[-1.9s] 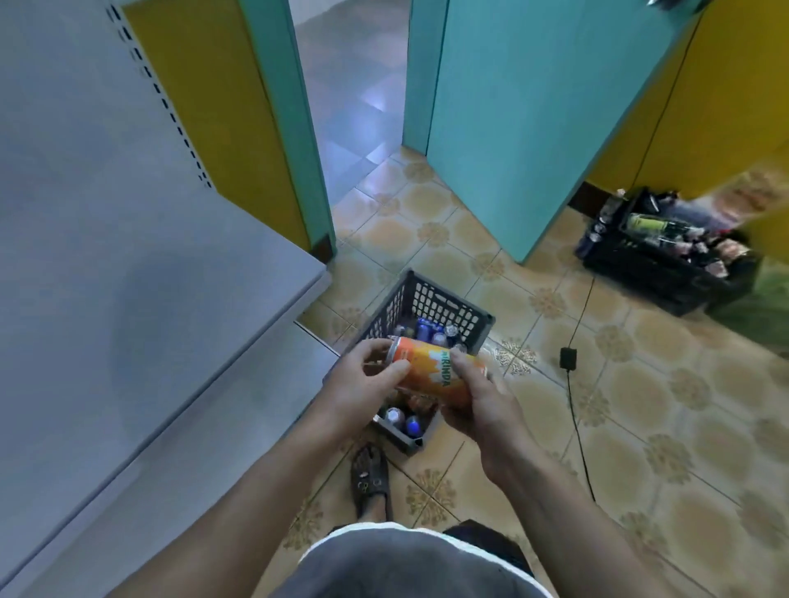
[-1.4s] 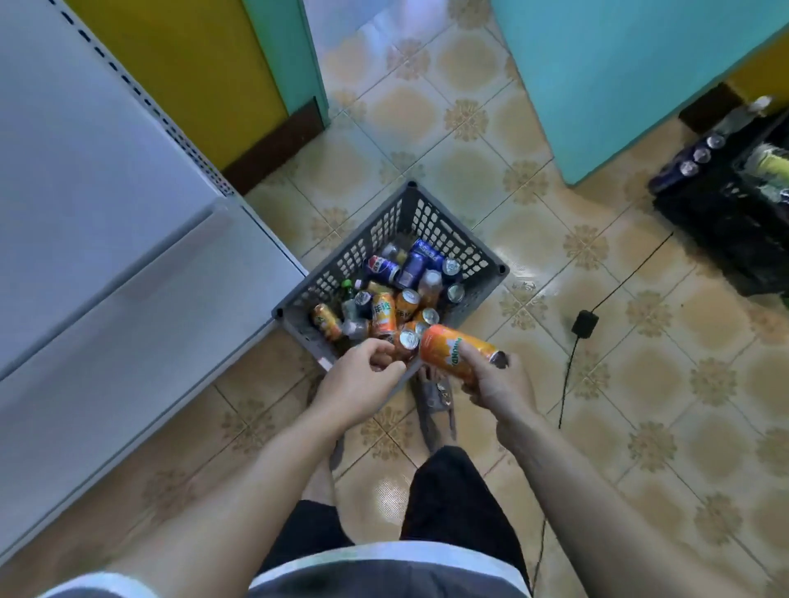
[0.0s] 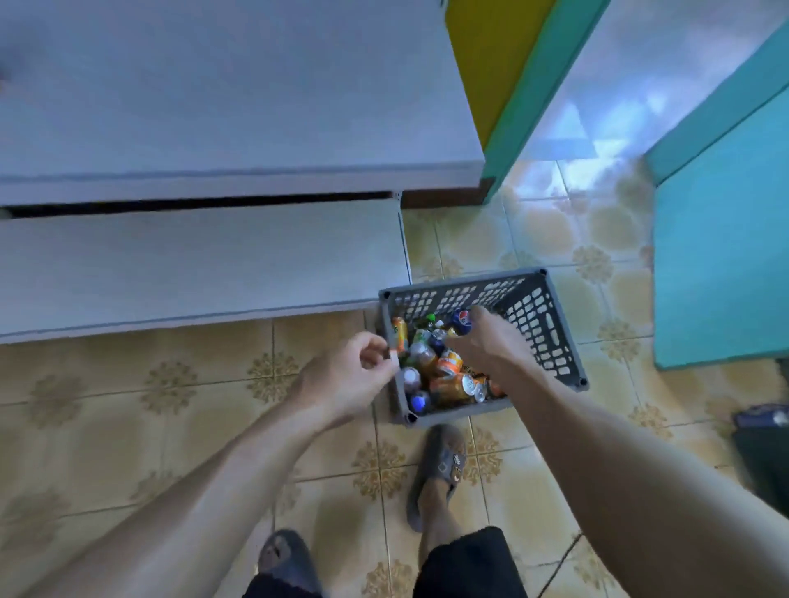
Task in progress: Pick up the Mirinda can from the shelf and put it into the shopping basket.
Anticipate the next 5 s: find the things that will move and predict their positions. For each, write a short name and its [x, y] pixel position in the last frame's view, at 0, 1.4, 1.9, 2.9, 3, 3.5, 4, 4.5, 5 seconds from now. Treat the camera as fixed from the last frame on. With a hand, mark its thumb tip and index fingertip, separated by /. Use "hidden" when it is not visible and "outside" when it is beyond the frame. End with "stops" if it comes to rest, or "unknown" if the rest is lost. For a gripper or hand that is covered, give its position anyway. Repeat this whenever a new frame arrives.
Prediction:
left hand: [397, 354]/[391, 343] outside outside unknown
right hand: [447, 337]/[466, 324] outside unknown

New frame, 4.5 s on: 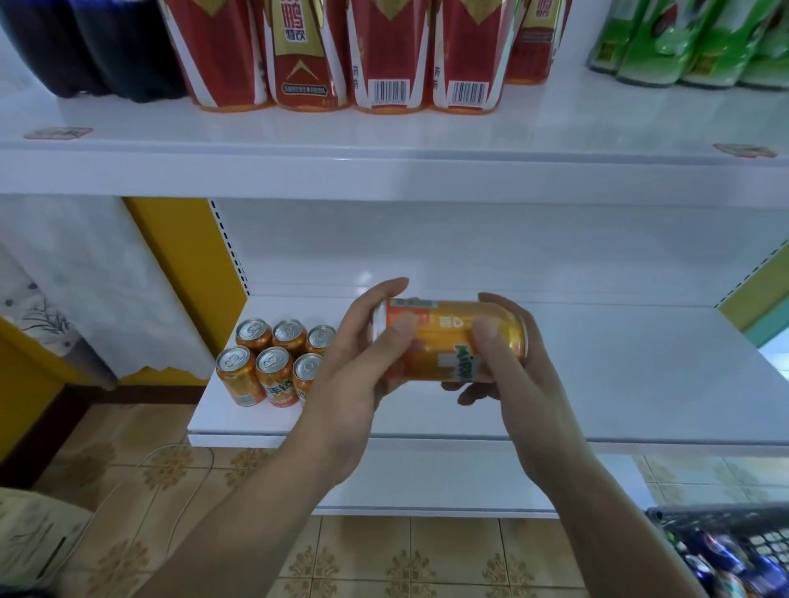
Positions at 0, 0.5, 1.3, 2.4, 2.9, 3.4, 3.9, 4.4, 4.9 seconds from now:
orange Mirinda can: [450, 340] [444, 334] [442, 367] [538, 354] [529, 357] stops
orange Mirinda can: [358, 346] [358, 346] [358, 346] [358, 346] [358, 346] [361, 350] [381, 348] [448, 325] [488, 314]
left hand: [411, 324]/[415, 285] [422, 303]/[412, 283] [415, 378]/[422, 308] [518, 372]/[496, 360] [473, 376]/[456, 366] [357, 388]/[344, 376] [364, 388]/[354, 357] [447, 360]/[424, 297] [469, 353]/[435, 275]
right hand: [468, 316]/[476, 294] [461, 322]/[466, 310] [465, 350]/[419, 391] [532, 350]/[540, 330] [519, 330]/[526, 306] [347, 365]/[370, 317] [359, 353]/[384, 322] [411, 335]/[440, 262] [513, 309]/[521, 256]

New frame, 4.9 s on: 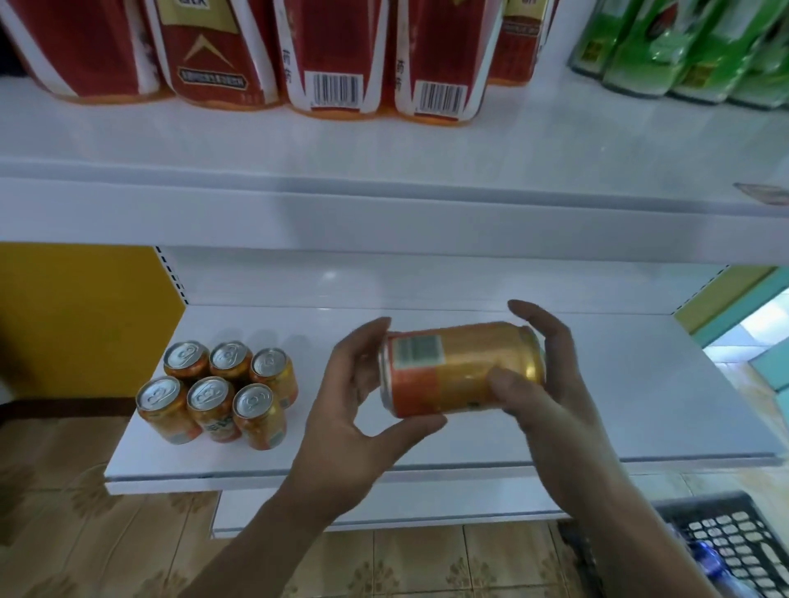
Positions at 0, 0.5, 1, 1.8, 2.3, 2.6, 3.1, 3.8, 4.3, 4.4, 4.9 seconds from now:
orange Mirinda can: [461, 369] [495, 376] [449, 373] [431, 373] [432, 363] [445, 366] [443, 353] [523, 367] [601, 389] [619, 398] outside
left hand: [439, 426]/[398, 326] [505, 421]/[469, 315] [475, 404]/[453, 304] [428, 359]/[405, 308] [419, 337]/[396, 301] [436, 342]/[415, 302] [460, 326]/[422, 290] [515, 379]/[526, 311] [596, 388]/[620, 333] [630, 399]/[653, 345] outside
right hand: [495, 383]/[502, 305] [479, 349]/[456, 355] [480, 347]/[423, 364] [469, 361]/[451, 336] [455, 366]/[464, 319] [468, 344]/[478, 313] [475, 348]/[466, 325] [507, 358]/[490, 378] [572, 360]/[583, 383] [594, 370]/[604, 392] outside

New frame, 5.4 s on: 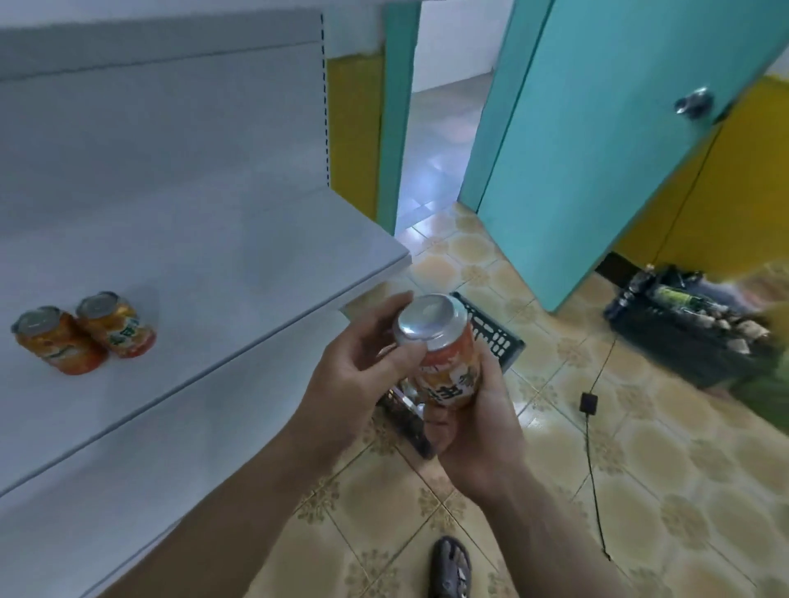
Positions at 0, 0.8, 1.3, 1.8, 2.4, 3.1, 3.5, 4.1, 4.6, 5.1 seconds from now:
orange Mirinda can: [438, 350] [515, 357] [479, 355] [470, 361] hidden hidden hidden hidden hidden hidden
left hand: [431, 347]/[417, 300] [492, 355]/[484, 356] [472, 354]/[466, 356] [466, 367]/[460, 369] [424, 378]/[408, 376] outside outside outside outside unknown
right hand: [465, 335]/[406, 357] [517, 346]/[528, 358] [473, 355]/[485, 348] [473, 363]/[478, 354] [428, 351]/[428, 342] outside outside outside unknown

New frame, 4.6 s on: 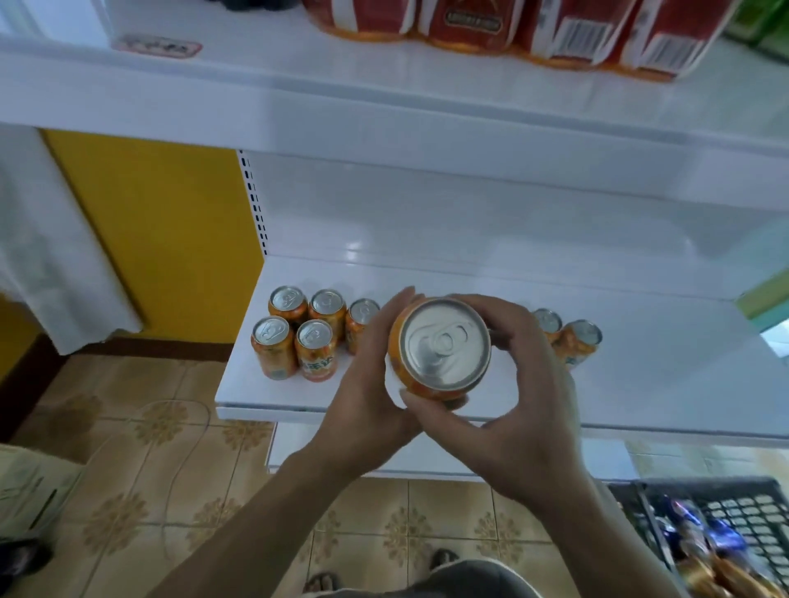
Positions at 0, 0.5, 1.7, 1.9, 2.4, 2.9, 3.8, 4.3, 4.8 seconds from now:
orange Mirinda can: [439, 348] [512, 343] [503, 326] [493, 331] [510, 346] [509, 356] [539, 362] stops
left hand: [454, 394]/[405, 297] [514, 384]/[457, 267] [482, 314]/[453, 251] [451, 308]/[435, 276] [488, 340]/[465, 288] [541, 377]/[494, 307] [510, 378]/[493, 356] [388, 384]/[369, 368] [348, 390]/[335, 370]
right hand: [411, 391]/[454, 301] [528, 312]/[481, 304] [513, 311]/[498, 299] [504, 349]/[516, 289] [532, 331]/[523, 310] [528, 328]/[479, 356] [527, 358]/[558, 351] [422, 342]/[441, 319] [345, 338]/[366, 311]

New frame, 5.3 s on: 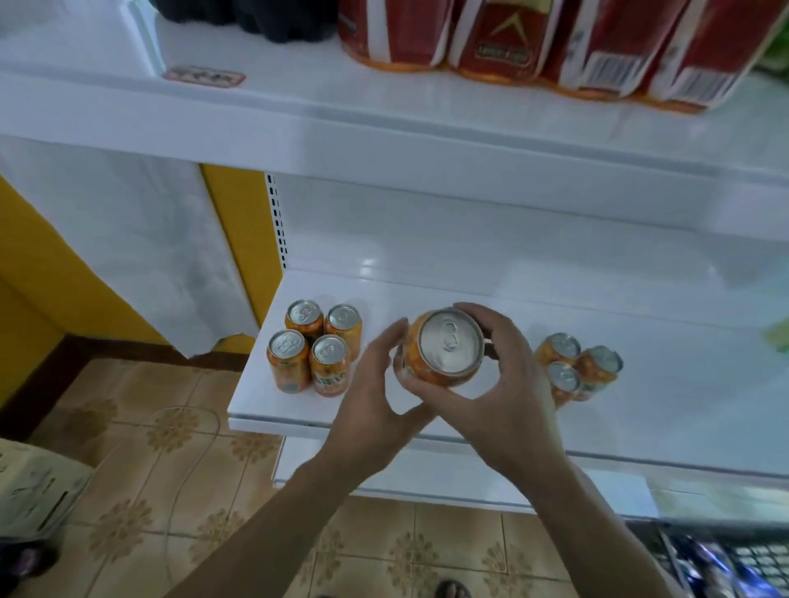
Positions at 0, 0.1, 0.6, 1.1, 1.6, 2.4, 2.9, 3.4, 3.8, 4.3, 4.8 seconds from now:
orange Mirinda can: [439, 350] [461, 359] [538, 354] [548, 370] [500, 346] [505, 365] [497, 362] [584, 416] [574, 405] [593, 412] [593, 412]
left hand: [450, 393]/[410, 321] [477, 400]/[449, 337] [535, 398]/[496, 291] [613, 433]/[574, 297] [501, 307]/[482, 293] [520, 357]/[505, 303] [562, 393]/[526, 308] [584, 425]/[559, 365] [578, 410]/[572, 396] [483, 400]/[470, 390] [291, 403]/[283, 394]
right hand: [403, 383]/[452, 310] [426, 401]/[472, 310] [598, 330]/[573, 307] [561, 339]/[531, 333] [545, 356]/[562, 313] [560, 340]/[547, 333] [568, 340]/[532, 369] [640, 394]/[654, 400] [598, 400]/[619, 379] [526, 369]/[535, 346] [308, 371]/[336, 334]

